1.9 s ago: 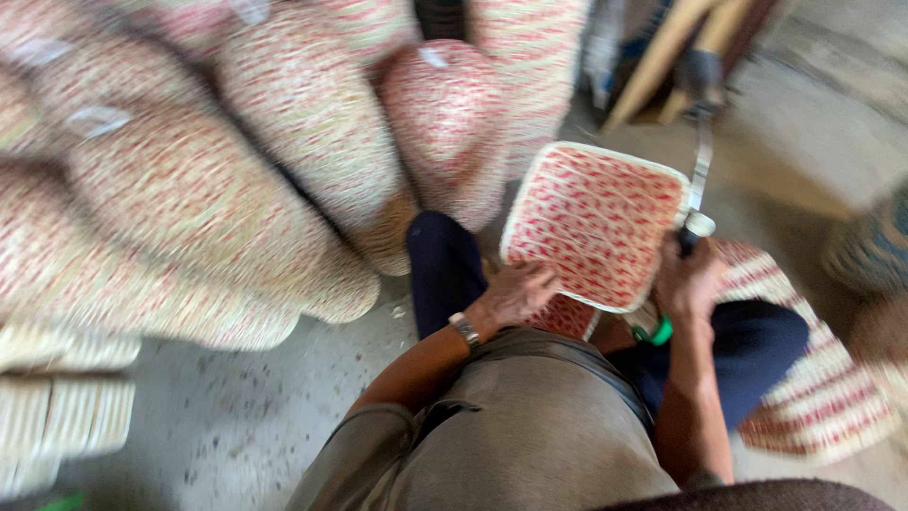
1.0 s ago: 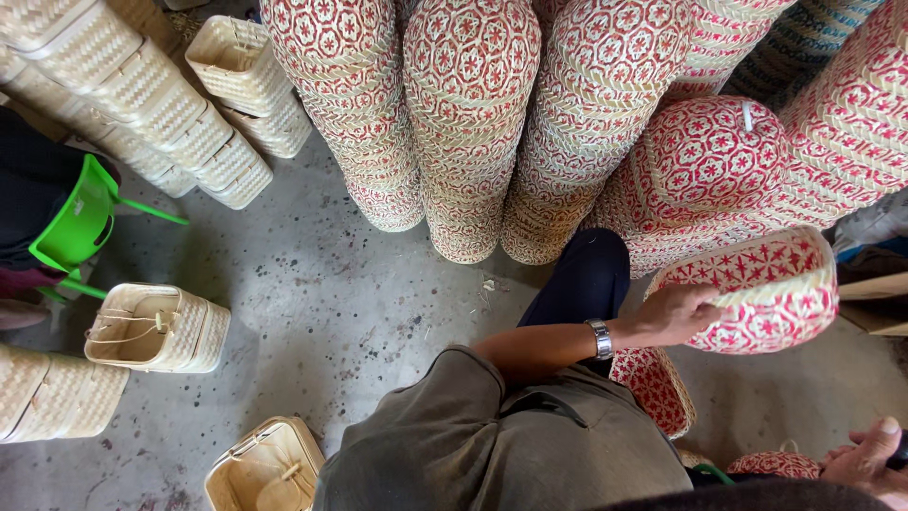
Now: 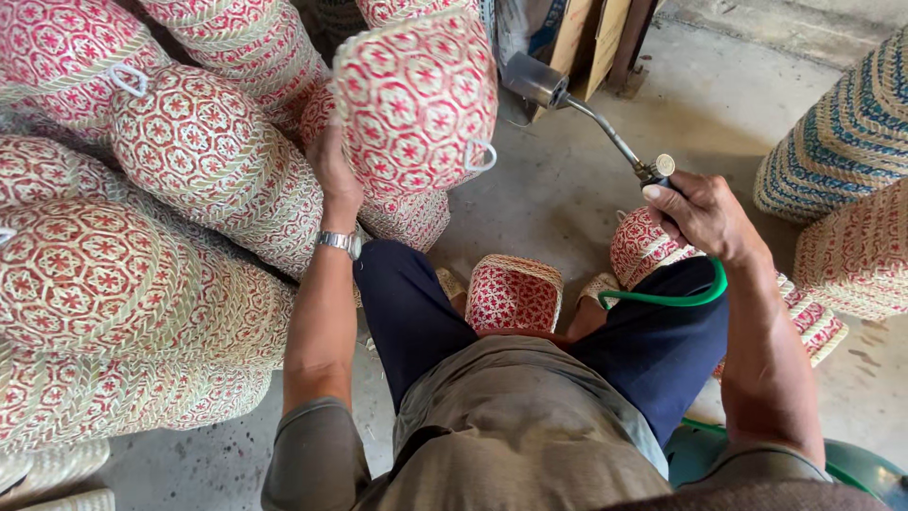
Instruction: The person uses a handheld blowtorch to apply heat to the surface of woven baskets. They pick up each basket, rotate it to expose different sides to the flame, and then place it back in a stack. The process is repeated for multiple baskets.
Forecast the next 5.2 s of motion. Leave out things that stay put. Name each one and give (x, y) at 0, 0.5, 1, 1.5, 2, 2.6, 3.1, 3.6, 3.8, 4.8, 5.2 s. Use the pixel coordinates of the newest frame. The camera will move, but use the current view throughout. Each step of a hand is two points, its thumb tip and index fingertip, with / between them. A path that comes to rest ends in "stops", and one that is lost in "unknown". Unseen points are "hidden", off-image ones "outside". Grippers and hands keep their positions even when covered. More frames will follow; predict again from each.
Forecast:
gas blowtorch with green hose: (613, 136) (549, 196) (624, 137) (600, 137) (587, 139) (586, 139) (591, 137) (624, 135) (624, 132) (579, 144) (581, 158)
red patterned woven basket: (416, 102) (389, 91) (331, 73) (340, 95) (354, 96) (362, 107) (352, 105) (341, 103) stops
red patterned woven basket: (514, 297) (514, 297) (514, 297) (514, 297) (514, 297) (514, 297) (514, 297) (514, 297) (528, 280) (513, 186) (508, 211)
red patterned woven basket: hidden hidden hidden hidden hidden hidden hidden hidden hidden (544, 197) (543, 215)
left hand: (332, 124)/(347, 111) (336, 134)/(357, 116) (279, 115)/(301, 104) (290, 130)/(310, 128) (374, 97)/(307, 76) (398, 147)/(355, 95) (387, 135)/(341, 85) (518, 248)/(515, 268) (512, 245)/(511, 262) (524, 185)/(522, 205) (526, 198)/(514, 218)
right hand: (651, 190)/(662, 217) (597, 239)/(602, 249) (637, 194)/(641, 217) (615, 188)/(620, 211) (603, 189)/(609, 207) (601, 188)/(605, 203) (603, 187)/(610, 208) (617, 183)/(620, 197) (616, 184)/(618, 197) (556, 202)/(588, 199) (553, 209)/(586, 211)

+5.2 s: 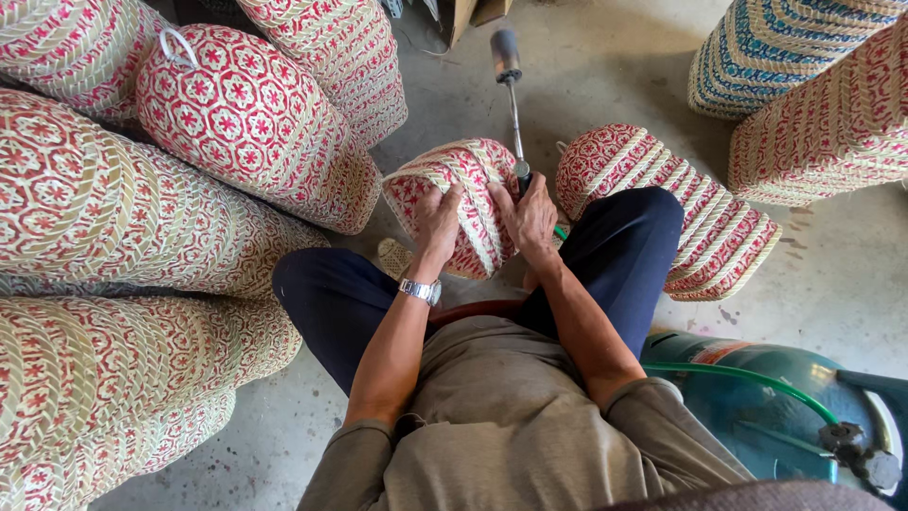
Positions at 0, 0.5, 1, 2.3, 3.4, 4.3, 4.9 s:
gas blowtorch with green hose: (515, 125) (523, 131) (533, 141) (529, 147) (491, 190) (503, 168) (510, 188)
red patterned woven basket: (440, 206) (433, 210) (459, 226) (314, 151) (276, 76) (309, 109) (295, 100)
red patterned woven basket: (482, 199) (508, 225) (510, 210) (508, 308) stops
left hand: (460, 184)/(451, 207) (447, 189)/(454, 195) (461, 195)/(453, 217) (175, 142)/(218, 150) (190, 168)/(214, 127) (210, 136)/(242, 154) (185, 141)/(219, 101)
right hand: (493, 189)/(530, 183) (497, 200)/(533, 202) (515, 201)/(539, 206) (571, 207)/(585, 196) (543, 241)/(564, 230) (548, 221)/(558, 202) (559, 238)/(581, 232)

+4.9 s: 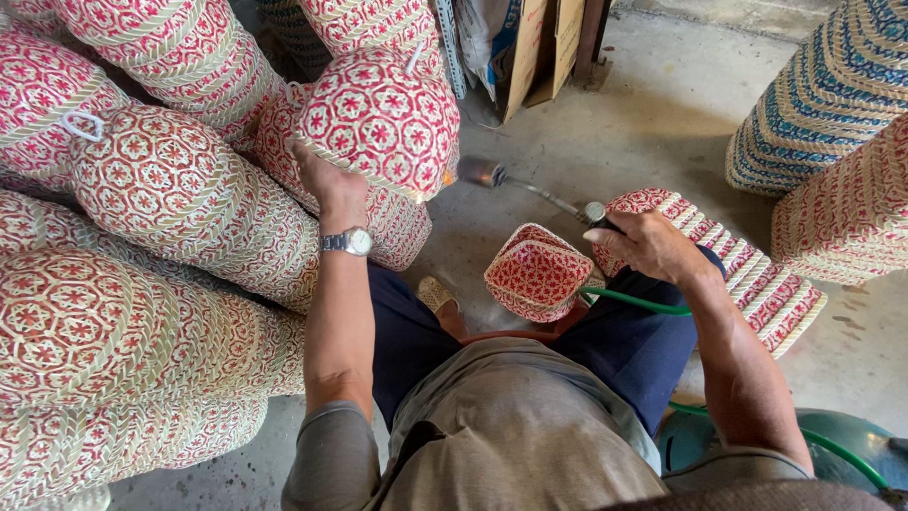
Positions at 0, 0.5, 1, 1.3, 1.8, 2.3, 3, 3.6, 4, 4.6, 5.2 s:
gas blowtorch with green hose: (549, 196) (577, 133) (555, 151) (571, 138) (527, 137) (572, 101) (584, 146) (600, 161) (501, 189) (520, 169) (600, 150)
red patterned woven basket: (377, 121) (407, 144) (409, 153) (420, 146) (440, 136) (493, 173) (473, 201) (430, 176) (492, 159) (485, 164) (450, 160)
left hand: (288, 145)/(317, 119) (333, 126)/(346, 138) (421, 171)/(424, 165) (446, 198)/(452, 194) (491, 211)/(495, 195) (557, 239)/(559, 207) (407, 189)/(403, 180) (369, 182)/(374, 187) (430, 193)/(431, 199) (454, 217)/(445, 201) (415, 210)/(405, 183)
right hand: (591, 239)/(611, 238) (614, 182)/(632, 198) (600, 197)/(623, 198) (615, 190)/(641, 191) (564, 190)/(596, 183) (571, 175)/(593, 176) (624, 193)/(640, 199) (649, 211)/(663, 206) (543, 232)/(569, 230) (553, 224)/(572, 218) (650, 212)/(666, 236)

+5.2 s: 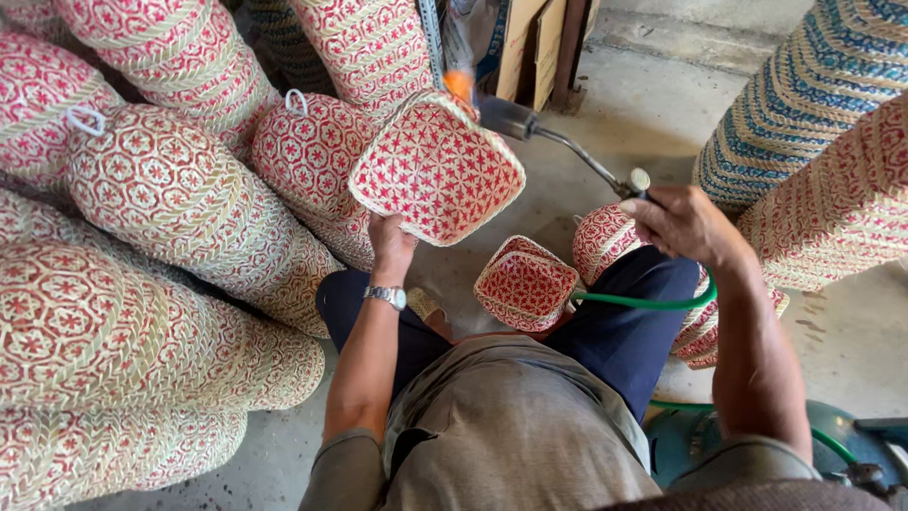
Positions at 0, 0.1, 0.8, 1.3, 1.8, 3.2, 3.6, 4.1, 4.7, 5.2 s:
gas blowtorch with green hose: (580, 153) (580, 145) (553, 155) (525, 174) (509, 190) (584, 143) (571, 144) (566, 151) (545, 194) (560, 145)
red patterned woven basket: (437, 168) (434, 169) (433, 143) (423, 150) (409, 132) (447, 163) (485, 202) (449, 176) (358, 138) (334, 126)
left hand: (403, 216)/(393, 191) (397, 213)/(389, 188) (440, 213)/(429, 196) (435, 218)/(410, 202) (412, 206)/(379, 195) (408, 220)/(410, 215) (427, 219)/(389, 214) (440, 221)/(438, 218) (307, 187)/(327, 166) (289, 172)/(304, 149)
right hand: (628, 209)/(644, 232) (635, 199)/(652, 225) (582, 213)/(597, 217) (549, 225)/(568, 230) (538, 241)/(554, 233) (573, 213)/(595, 222) (559, 208)/(578, 222) (585, 211)/(595, 233) (579, 240)/(600, 252) (577, 207)/(588, 228)

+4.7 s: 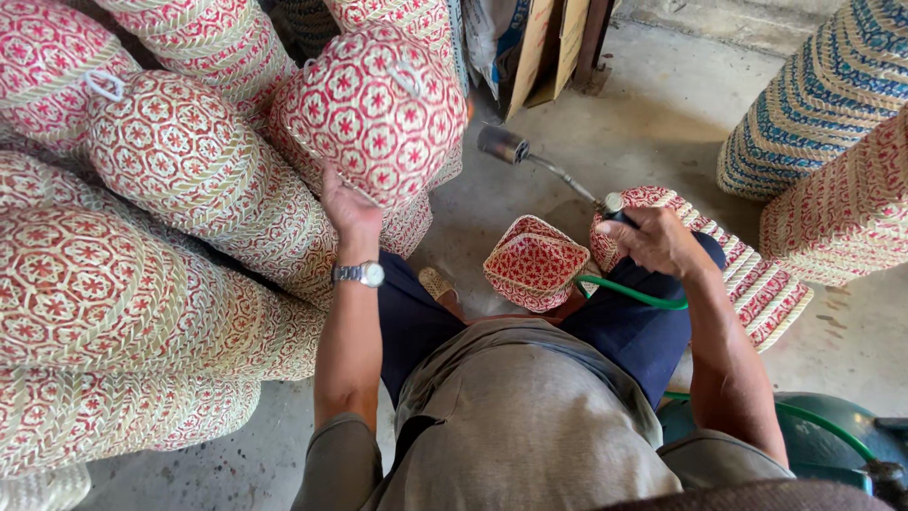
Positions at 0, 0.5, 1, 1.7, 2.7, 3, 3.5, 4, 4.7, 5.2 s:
gas blowtorch with green hose: (567, 180) (588, 130) (603, 122) (584, 132) (612, 118) (625, 114) (618, 112) (577, 129) (598, 139) (602, 141)
red patterned woven basket: (377, 114) (354, 100) (300, 63) (330, 99) (307, 100) stops
red patterned woven basket: (536, 263) (536, 263) (536, 263) (536, 263) (536, 263) (528, 266) (517, 216) (463, 172) (405, 132) (391, 117)
left hand: (323, 162)/(343, 141) (305, 145)/(321, 122) (256, 109)/(276, 94) (309, 115)/(272, 122) (548, 289)/(545, 255) (529, 301)/(533, 294) (520, 199)/(521, 194) (424, 137)/(429, 159) (304, 132)/(326, 111) (293, 151)/(319, 119)
right hand: (600, 229)/(620, 244) (600, 196)/(610, 218) (612, 187)/(619, 214) (595, 188)/(605, 209) (610, 175)/(610, 181) (614, 169)/(615, 180) (608, 164)/(611, 177) (600, 171)/(607, 195) (642, 188)/(657, 209) (644, 189)/(661, 215)

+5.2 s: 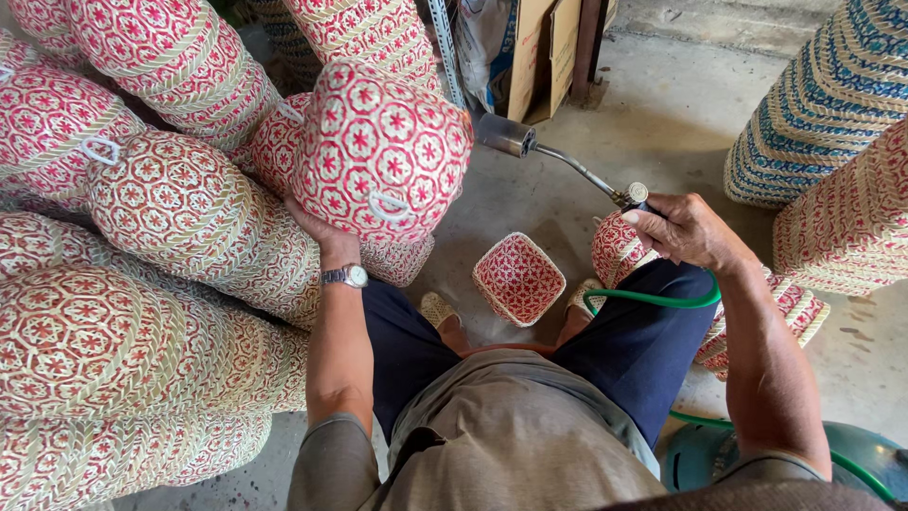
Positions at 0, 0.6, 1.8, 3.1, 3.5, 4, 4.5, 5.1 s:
gas blowtorch with green hose: (580, 169) (555, 197) (559, 159) (564, 172) (545, 183) (524, 210) (571, 195) (564, 160)
red patterned woven basket: (380, 150) (367, 113) (405, 149) (399, 154) (401, 149) (406, 143) (397, 128) (417, 143)
left hand: (283, 195)/(308, 161) (296, 180)/(323, 145) (333, 152)/(349, 185) (315, 170)/(330, 164) (322, 171)/(341, 157) (347, 173)/(353, 154) (315, 160)/(323, 138) (423, 175)/(429, 171)
right hand: (626, 215)/(647, 239) (597, 240)/(614, 249) (602, 203)/(618, 215) (607, 221)/(625, 226) (592, 227)/(612, 237) (573, 252)/(588, 248) (617, 240)/(638, 264) (612, 213)/(627, 214)

